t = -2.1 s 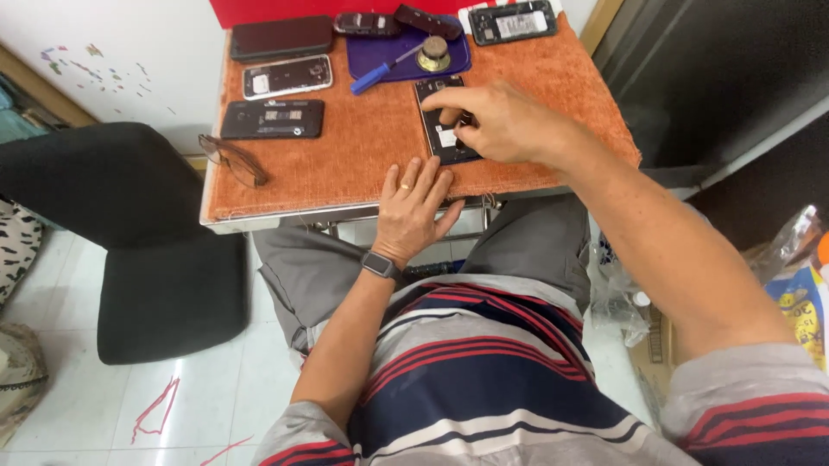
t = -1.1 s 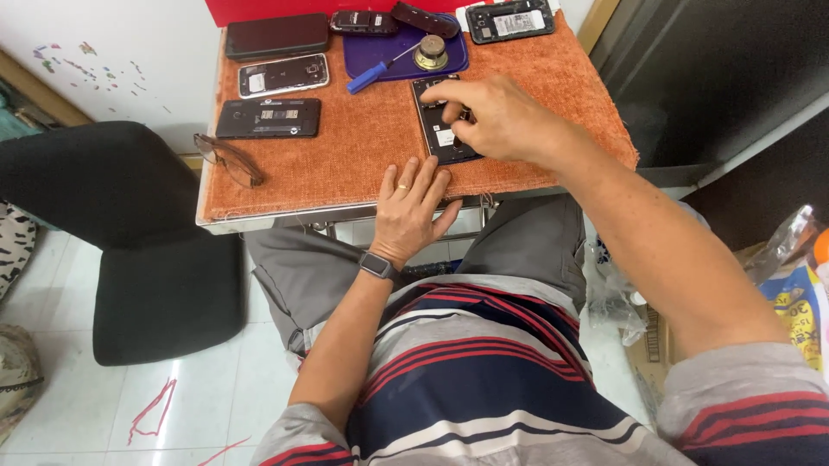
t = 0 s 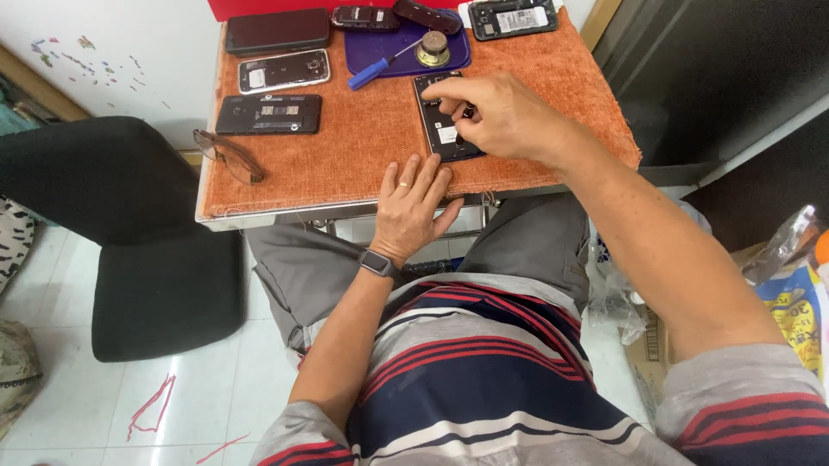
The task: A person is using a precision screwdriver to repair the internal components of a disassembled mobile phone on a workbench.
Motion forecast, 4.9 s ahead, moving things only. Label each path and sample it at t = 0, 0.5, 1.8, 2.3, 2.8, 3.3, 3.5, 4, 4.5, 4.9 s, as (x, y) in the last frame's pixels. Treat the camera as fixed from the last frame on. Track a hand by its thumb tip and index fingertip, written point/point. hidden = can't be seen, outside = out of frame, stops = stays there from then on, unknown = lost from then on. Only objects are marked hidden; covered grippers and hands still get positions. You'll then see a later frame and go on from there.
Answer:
right hand: (462, 114)/(426, 97) (455, 117)/(427, 100) (467, 120)/(426, 94) (452, 120)/(429, 104) (456, 107)/(431, 96) (459, 123)/(425, 105) (457, 110)/(436, 99) (466, 125)/(429, 100) (459, 122)/(439, 108) (464, 128)/(429, 112)

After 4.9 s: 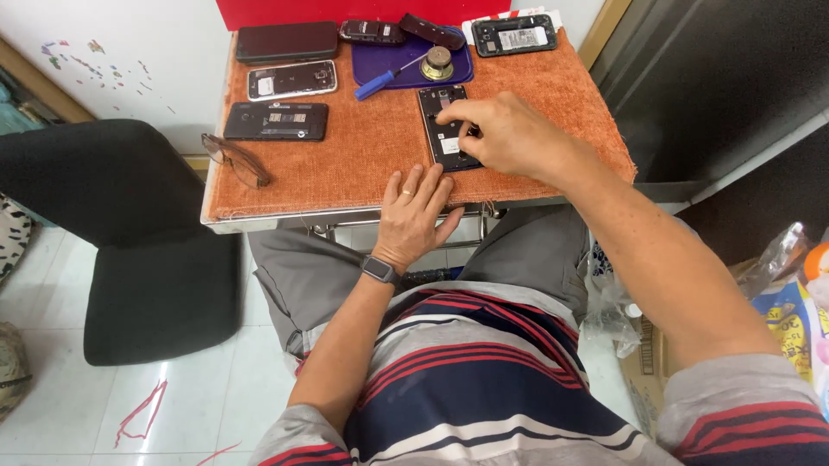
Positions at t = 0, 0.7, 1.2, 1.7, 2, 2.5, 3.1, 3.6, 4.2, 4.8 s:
right hand: (470, 139)/(436, 122) (465, 134)/(431, 115) (457, 127)/(446, 105) (466, 131)/(441, 114) (469, 134)/(431, 109) (455, 124)/(440, 104) (457, 126)/(448, 105) (469, 127)/(437, 91) (452, 125)/(442, 102) (462, 130)/(437, 109)

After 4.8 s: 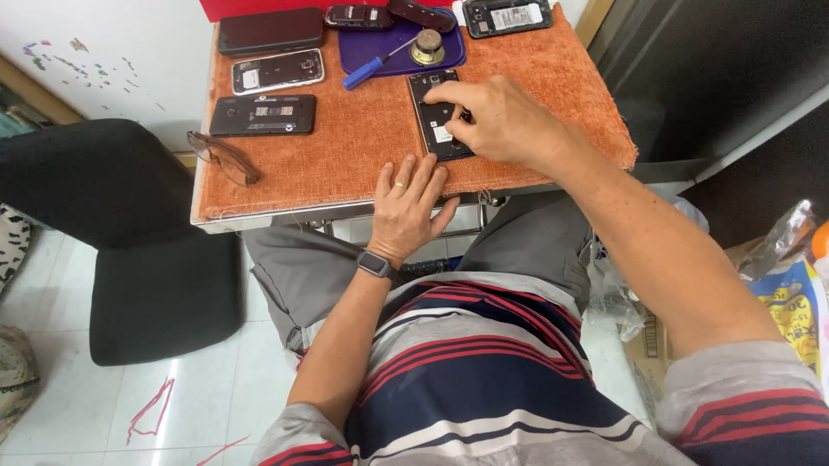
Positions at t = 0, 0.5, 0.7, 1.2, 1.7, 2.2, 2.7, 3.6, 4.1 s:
black precision screwdriver: (464, 119) (464, 119) (464, 119) (466, 119) (471, 76) (470, 33) (473, 39) (469, 12) (465, 21)
left hand: (458, 194)/(443, 169) (458, 195)/(443, 170) (457, 195)/(443, 169) (457, 193)/(442, 169) (451, 189)/(436, 175) (447, 166)/(435, 159) (445, 141)/(434, 140) (447, 155)/(438, 150) (444, 153)/(435, 150)
right hand: (452, 117)/(426, 96) (447, 117)/(431, 93) (446, 115)/(431, 92) (453, 118)/(432, 92) (461, 76)/(444, 46) (470, 18)/outside (470, 22)/outside (471, 1)/outside (465, 11)/outside

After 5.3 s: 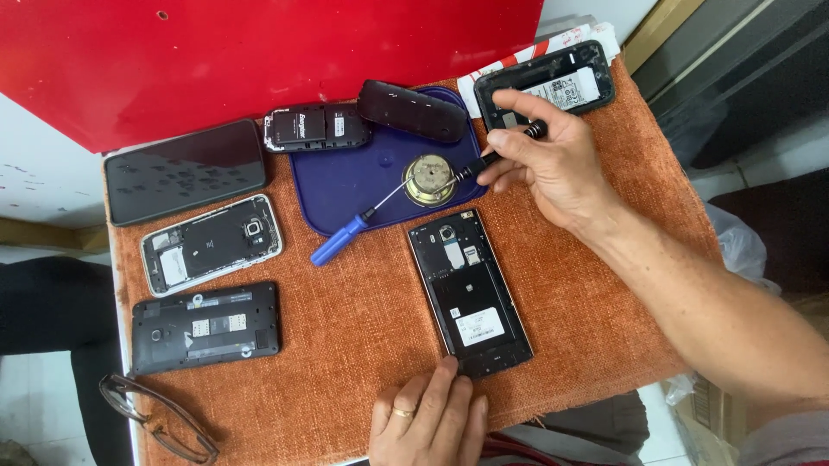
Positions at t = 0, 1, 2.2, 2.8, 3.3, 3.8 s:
black precision screwdriver: (492, 155) (602, 306) (594, 322) (610, 322) (603, 326) (601, 331)
left hand: (486, 394)/(469, 378) (485, 397)/(468, 381) (537, 396)/(524, 357) (543, 393)/(528, 350) (531, 385)/(516, 355) (533, 385)/(517, 354)
right hand: (491, 142)/(493, 95) (608, 292)/(626, 235) (593, 311)/(608, 259) (607, 306)/(626, 261) (598, 312)/(620, 266) (594, 319)/(614, 275)

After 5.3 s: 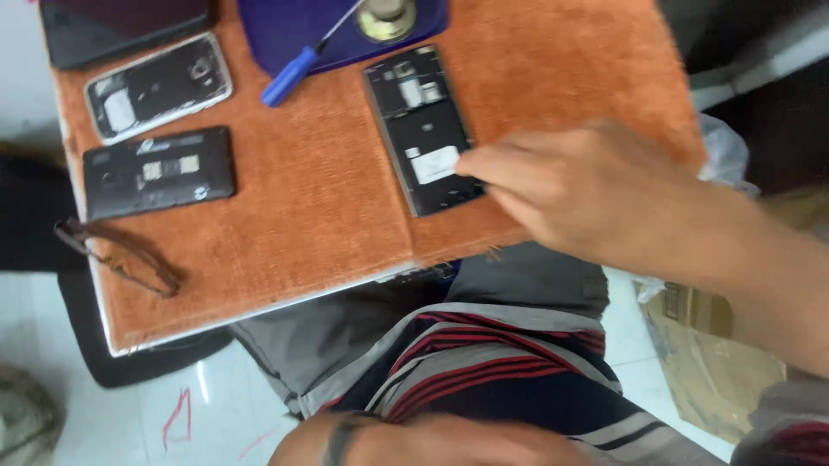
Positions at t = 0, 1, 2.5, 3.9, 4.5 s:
black precision screwdriver: hidden (426, 109) (427, 82) (430, 95) (438, 90)
left hand: outside (402, 187)/(399, 160) (397, 181)/(393, 155) (412, 179)/(395, 153) (410, 180)/(394, 152)
right hand: (494, 174)/(484, 172) (426, 118)/(398, 102) (420, 83)/(387, 69) (426, 102)/(388, 80) (425, 104)/(399, 77)

